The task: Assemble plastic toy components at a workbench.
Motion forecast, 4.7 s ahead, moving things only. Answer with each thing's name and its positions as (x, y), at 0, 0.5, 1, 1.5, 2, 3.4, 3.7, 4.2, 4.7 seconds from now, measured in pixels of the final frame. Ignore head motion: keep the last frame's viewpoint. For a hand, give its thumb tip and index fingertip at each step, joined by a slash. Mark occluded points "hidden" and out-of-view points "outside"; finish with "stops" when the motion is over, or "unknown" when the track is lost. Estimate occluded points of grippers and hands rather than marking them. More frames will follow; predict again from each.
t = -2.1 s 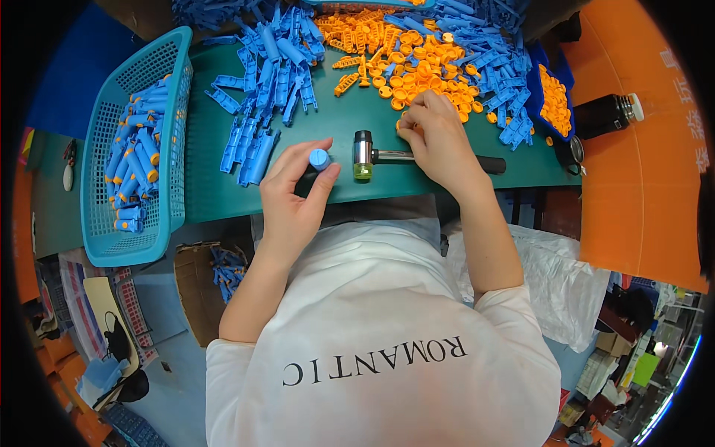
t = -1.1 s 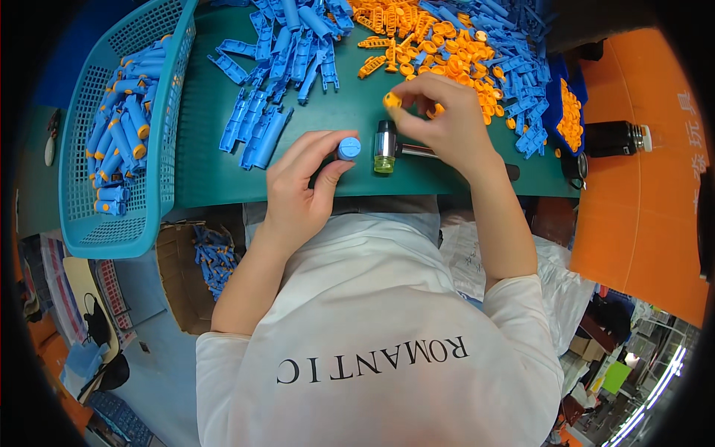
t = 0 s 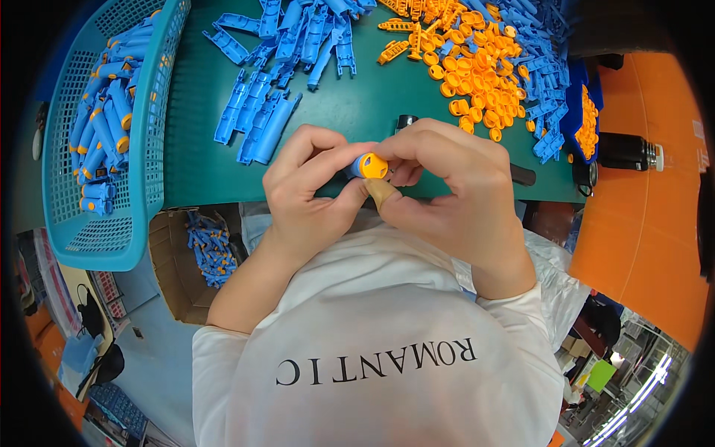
small mallet with yellow tip: (522, 175) (522, 175) (522, 175) (443, 183) (503, 154) (519, 160) stops
blue cylindrical toy handle: (356, 168) (355, 167) (351, 164) (351, 162) (325, 174) hidden hidden hidden hidden
orange round cap: (373, 167) (369, 166) (362, 160) (351, 164) (337, 169) hidden hidden hidden hidden
blue handle half shell: hidden hidden hidden hidden hidden (356, 138) (367, 160) (391, 166) (384, 164)
orange ribbed insert: hidden hidden hidden hidden hidden hidden (414, 104) (415, 119) hidden
left hand: (361, 174)/(369, 144) (356, 171)/(367, 142) (365, 170)/(363, 142) (370, 167)/(365, 141) (330, 155)/(328, 127) (340, 158)/(335, 146) (358, 182)/(350, 168) (363, 168)/(388, 153) (369, 183)/(371, 161)
right hand: (378, 177)/(377, 156) (367, 176)/(372, 160) (417, 167)/(428, 133) (446, 188)/(441, 168) (496, 163)/(494, 145) (408, 83)/(402, 71) (415, 130)/(422, 113) (441, 126)/(435, 117) (408, 132)/(395, 114)

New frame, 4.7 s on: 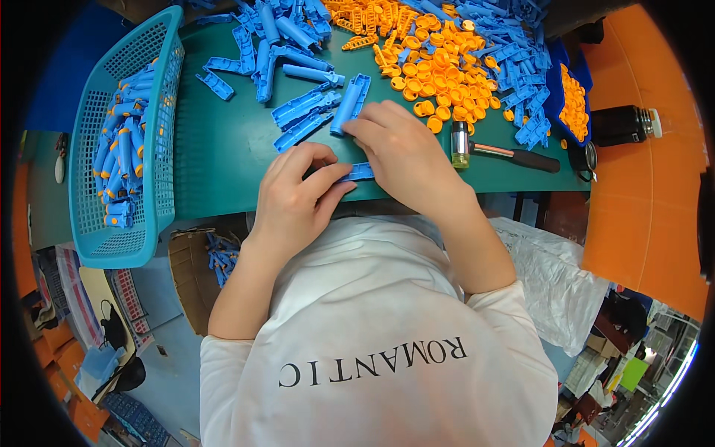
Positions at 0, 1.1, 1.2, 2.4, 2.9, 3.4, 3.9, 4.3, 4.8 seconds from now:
blue handle half shell: (355, 172) (334, 189) (333, 190) (369, 169) (377, 167) (372, 168) (372, 168) (346, 187) (345, 185)
orange ribbed insert: hidden (338, 183) (338, 182) (365, 169) (372, 168) (369, 167) (369, 167) (340, 186) (340, 186)
blue handle cover shell: hidden hidden hidden hidden hidden hidden hidden (400, 153) (384, 149)
left hand: (346, 191)/(344, 170) (329, 196)/(327, 172) (330, 196)/(328, 171) (343, 183)/(353, 167) (359, 182)/(362, 163) (321, 122)/(323, 107) (333, 157)/(334, 143) (316, 199)/(318, 178) (319, 196)/(318, 176)
right hand: (377, 140)/(361, 126) (368, 192)/(350, 183) (368, 192)/(350, 183) (462, 118)/(463, 96) (397, 103)/(397, 87) (507, 54)/(513, 46) (497, 24)/(495, 12) (397, 167)/(390, 144) (399, 162)/(395, 122)

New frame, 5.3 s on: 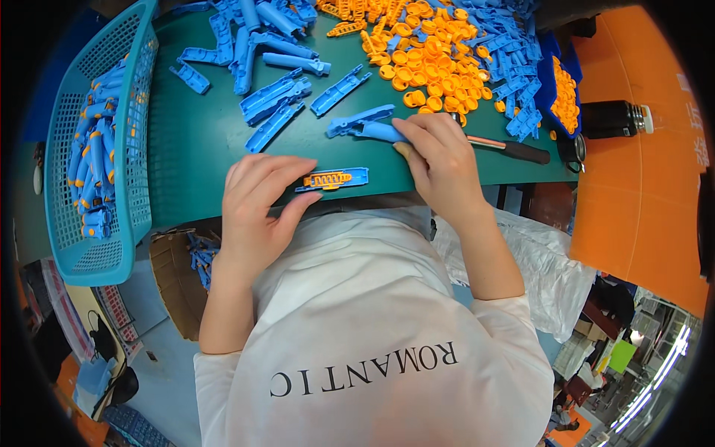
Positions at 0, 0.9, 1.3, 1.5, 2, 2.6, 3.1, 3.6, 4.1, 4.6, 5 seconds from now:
blue handle half shell: (334, 179) (326, 180) (331, 180) (329, 180) (334, 179) (331, 177) (341, 194) (344, 200) (356, 210) (347, 230) (346, 216)
orange ribbed insert: (328, 180) (338, 181) (337, 182) (338, 181) (337, 181) (336, 179) (345, 188) (357, 199) (351, 204) (363, 227) (364, 214)
blue handle cover shell: (378, 131) (329, 171) (333, 171) (332, 171) (336, 170) (333, 169) (339, 188) (341, 193) (359, 197) (347, 220) (344, 206)
left hand: (311, 192)/(311, 167) (318, 186)/(315, 147) (319, 185)/(315, 146) (318, 185)/(315, 146) (319, 188)/(329, 153) (313, 189)/(325, 171) (337, 195)/(321, 173) (325, 181)/(324, 189) (309, 191)/(311, 201) (334, 217)/(316, 225) (335, 207)/(322, 208)
right hand: (402, 146)/(398, 123) (362, 179)/(353, 161) (370, 177)/(361, 160) (365, 180)/(354, 164) (364, 180)/(353, 165) (359, 177)/(352, 168) (349, 199)/(340, 171) (344, 200)/(337, 179) (366, 219)/(381, 194) (344, 234)/(344, 209) (346, 224)/(341, 195)

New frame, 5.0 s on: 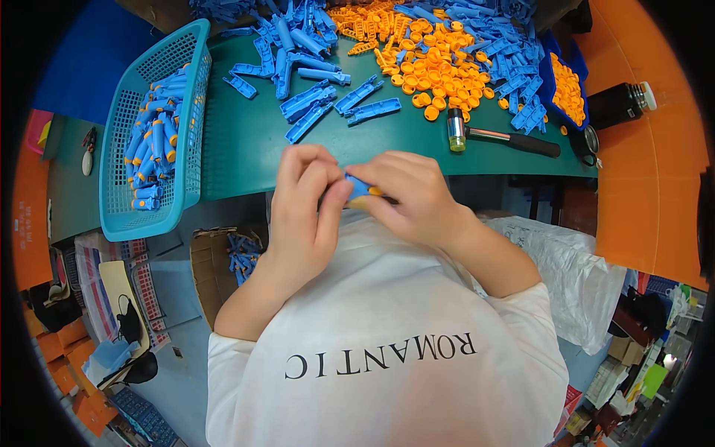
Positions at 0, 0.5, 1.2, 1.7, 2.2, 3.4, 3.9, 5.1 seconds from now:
blue handle half shell: (360, 192) (394, 247) (387, 211) (337, 173) (344, 190) (341, 217) (174, 162) hidden
blue handle cover shell: (357, 183) (394, 241) (387, 204) (342, 170) (349, 187) (344, 213) (178, 161) hidden
orange round cap: hidden hidden (430, 110) (430, 114) (395, 142) (338, 216) (170, 140) hidden
blue handle half shell: (373, 110) (373, 110) (373, 110) (373, 110) (373, 110) (373, 110) (373, 110) (358, 144)
left hand: (349, 183)/(339, 185) (356, 249)/(362, 235) (367, 208)/(377, 184) (348, 175)/(359, 159) (354, 194)/(368, 174) (366, 233)/(361, 216) (196, 137)/(183, 144) (352, 154)/(351, 123)
right hand: (360, 201)/(354, 172) (380, 270)/(371, 242) (384, 217)/(384, 192) (430, 125)/(432, 111) (402, 157)/(394, 140) (368, 229)/(341, 204) (398, 189)/(389, 162) (370, 151)/(364, 139)

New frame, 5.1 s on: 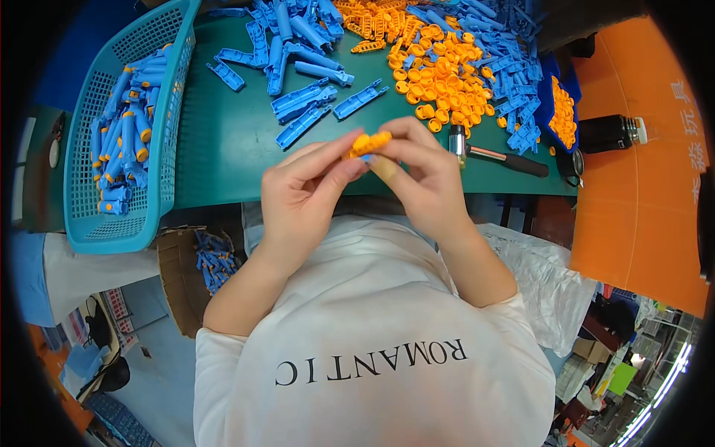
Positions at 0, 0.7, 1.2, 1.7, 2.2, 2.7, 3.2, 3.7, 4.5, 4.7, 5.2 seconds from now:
orange ribbed insert: (370, 143) (365, 158) (362, 162) (372, 161) (367, 158) (368, 157) (368, 157) (367, 158) (369, 167) stops
blue handle cover shell: hidden hidden hidden hidden hidden (523, 133) (375, 159) (401, 138) (365, 159) (366, 159) (373, 156)
left hand: (355, 168)/(356, 133) (351, 179)/(353, 135) (350, 173)/(353, 143) (348, 170)/(358, 161) (346, 169)/(354, 157) (349, 169)/(356, 157) (351, 170)/(356, 154) (344, 177)/(343, 144) (347, 170)/(355, 137) (347, 172)/(358, 142) (346, 167)/(353, 153)
right hand: (374, 165)/(368, 151) (381, 167)/(380, 154) (377, 170)/(373, 158) (378, 182)/(373, 157) (516, 143)/(520, 132) (514, 132)/(512, 121) (409, 159)/(417, 128) (416, 159)/(416, 141) (399, 166)/(391, 155) (396, 163)/(391, 156) (416, 160)/(408, 144)

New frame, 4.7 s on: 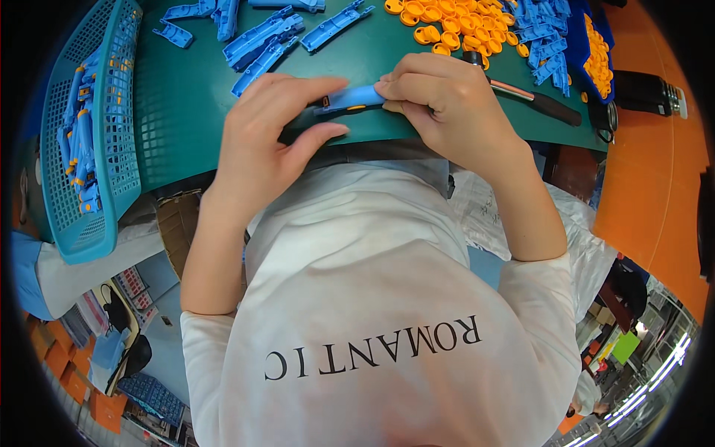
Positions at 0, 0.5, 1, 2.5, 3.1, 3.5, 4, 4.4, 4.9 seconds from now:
small mallet with yellow tip: (521, 94) (521, 94) (470, 88) stops
blue handle half shell: (349, 107) (358, 103) (348, 93) (383, 266) (355, 213) (369, 162) (315, 101) stops
orange ribbed insert: (355, 108) (353, 105) (341, 98) hidden (361, 204) hidden hidden hidden hidden
blue handle cover shell: (352, 97) (362, 93) (352, 83) (385, 257) (355, 190) (373, 154) (318, 93) stops
orange round cap: hidden hidden hidden hidden hidden hidden hidden (425, 34) (334, 95)
left hand: (329, 116)/(337, 77) (328, 109)/(334, 91) (321, 101)/(336, 87) (341, 281)/(338, 280) (345, 202)/(337, 201) (341, 165)/(368, 135) (322, 108)/(323, 79) stops
right hand: (394, 100)/(386, 91) (420, 95)/(407, 74) (466, 96)/(459, 73) (377, 277)/(361, 251) (375, 201)/(348, 203) (360, 169)/(358, 139) (434, 42)/(435, 25) (427, 43)/(428, 23) (351, 101)/(337, 71)

